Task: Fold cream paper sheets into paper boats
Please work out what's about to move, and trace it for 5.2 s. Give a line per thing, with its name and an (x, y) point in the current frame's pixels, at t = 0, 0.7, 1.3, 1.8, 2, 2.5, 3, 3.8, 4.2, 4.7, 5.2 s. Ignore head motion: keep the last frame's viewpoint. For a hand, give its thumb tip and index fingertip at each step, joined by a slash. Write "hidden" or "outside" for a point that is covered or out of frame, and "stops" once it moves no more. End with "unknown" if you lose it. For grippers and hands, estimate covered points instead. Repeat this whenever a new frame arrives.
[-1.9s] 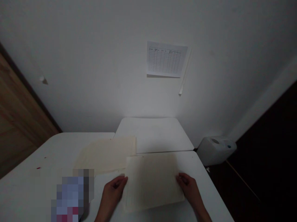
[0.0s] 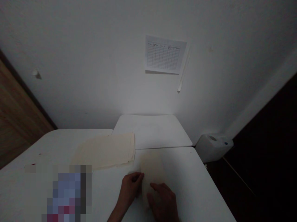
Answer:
cream paper sheet: (153, 176) (154, 187) (154, 186) (154, 187) (156, 188) (156, 189) (155, 188) (154, 188) (153, 189) (152, 191) (151, 193)
left hand: (145, 173)/(145, 180) (143, 179)/(143, 187) (140, 166)/(139, 170) stops
right hand: (149, 194)/(149, 185) (156, 169)/(157, 160) (154, 169)/(156, 161) (156, 168)/(158, 160) (158, 165)/(159, 159) (157, 168)/(159, 160) (156, 168)/(159, 160) (156, 168)/(159, 161) (160, 163)/(159, 164) (161, 163)/(160, 166) (161, 164)/(161, 167)

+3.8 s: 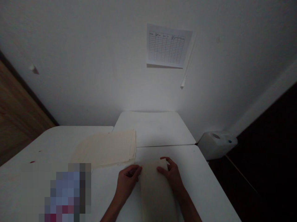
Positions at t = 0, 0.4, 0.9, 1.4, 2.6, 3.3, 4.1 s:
left hand: (142, 167)/(142, 170) (142, 167)/(141, 171) (141, 167)/(141, 171) (141, 167)/(141, 170) (141, 170)/(143, 167) (140, 173)/(144, 164) (140, 174)/(144, 168)
right hand: (158, 167)/(161, 160) (162, 162)/(161, 163) (163, 162)/(163, 165) (163, 163)/(163, 166) (166, 166)/(164, 165) (167, 174)/(164, 163) (168, 181)/(164, 167)

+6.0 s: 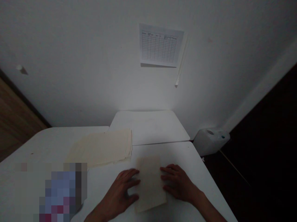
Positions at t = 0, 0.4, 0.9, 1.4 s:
left hand: (135, 194)/(141, 182) (135, 201)/(140, 182) (133, 210)/(140, 183) (132, 207)/(140, 183)
right hand: (165, 188)/(162, 180) (167, 194)/(162, 180) (167, 200)/(161, 179) (169, 208)/(162, 179)

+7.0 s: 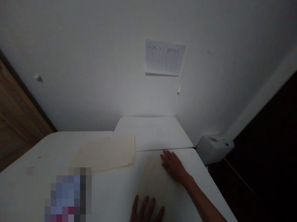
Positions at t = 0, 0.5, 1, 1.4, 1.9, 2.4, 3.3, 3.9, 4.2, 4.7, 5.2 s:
cream paper sheet: (154, 183) (154, 183) (154, 183) (155, 184) (151, 174) (153, 175) (153, 178) (153, 184) (154, 187) (153, 194) (154, 176)
right hand: (164, 164)/(161, 156) (169, 165)/(168, 158) (168, 165)/(166, 158) (167, 163)/(168, 157) (162, 167)/(161, 167) (164, 168)/(164, 171) (165, 169)/(165, 171) (165, 172)/(164, 173) (165, 168)/(163, 170) (156, 182)/(153, 179) (159, 167)/(158, 163)

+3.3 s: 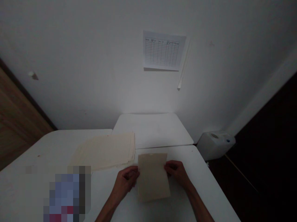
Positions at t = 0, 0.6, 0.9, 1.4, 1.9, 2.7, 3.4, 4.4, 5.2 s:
cream paper sheet: (153, 176) (153, 182) (153, 185) (153, 192) (154, 174) (156, 182) (160, 174) stops
left hand: (140, 172)/(139, 171) (138, 174)/(141, 174) (140, 175)/(144, 176) (141, 171)/(143, 165) (143, 169)/(144, 176) (146, 173)/(146, 178) (152, 180)/(151, 188) (154, 180)/(149, 196) (154, 180)/(149, 195)
right hand: (165, 167)/(165, 169) (165, 170)/(164, 171) (165, 166)/(163, 168) (156, 180)/(153, 177) (159, 165)/(158, 161) (157, 168)/(156, 162) (163, 161)/(164, 157) stops

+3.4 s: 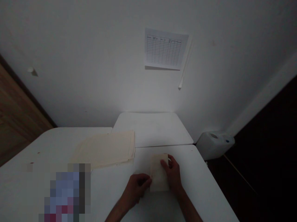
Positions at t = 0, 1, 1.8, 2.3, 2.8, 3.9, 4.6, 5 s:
cream paper sheet: (159, 173) (159, 171) (159, 171) (157, 169) (155, 169) (156, 197) stops
left hand: (152, 179)/(151, 187) (154, 179)/(149, 194) (153, 179)/(148, 193) (152, 177)/(147, 191) (151, 177)/(145, 190) (151, 173)/(150, 175) (148, 171)/(147, 171) (148, 170)/(147, 173)
right hand: (163, 160)/(163, 156) (162, 159)/(164, 155) (162, 159)/(164, 155) (160, 163)/(165, 154) (160, 186)/(158, 179) (162, 173)/(162, 178) (161, 168)/(160, 174) (161, 169)/(160, 173)

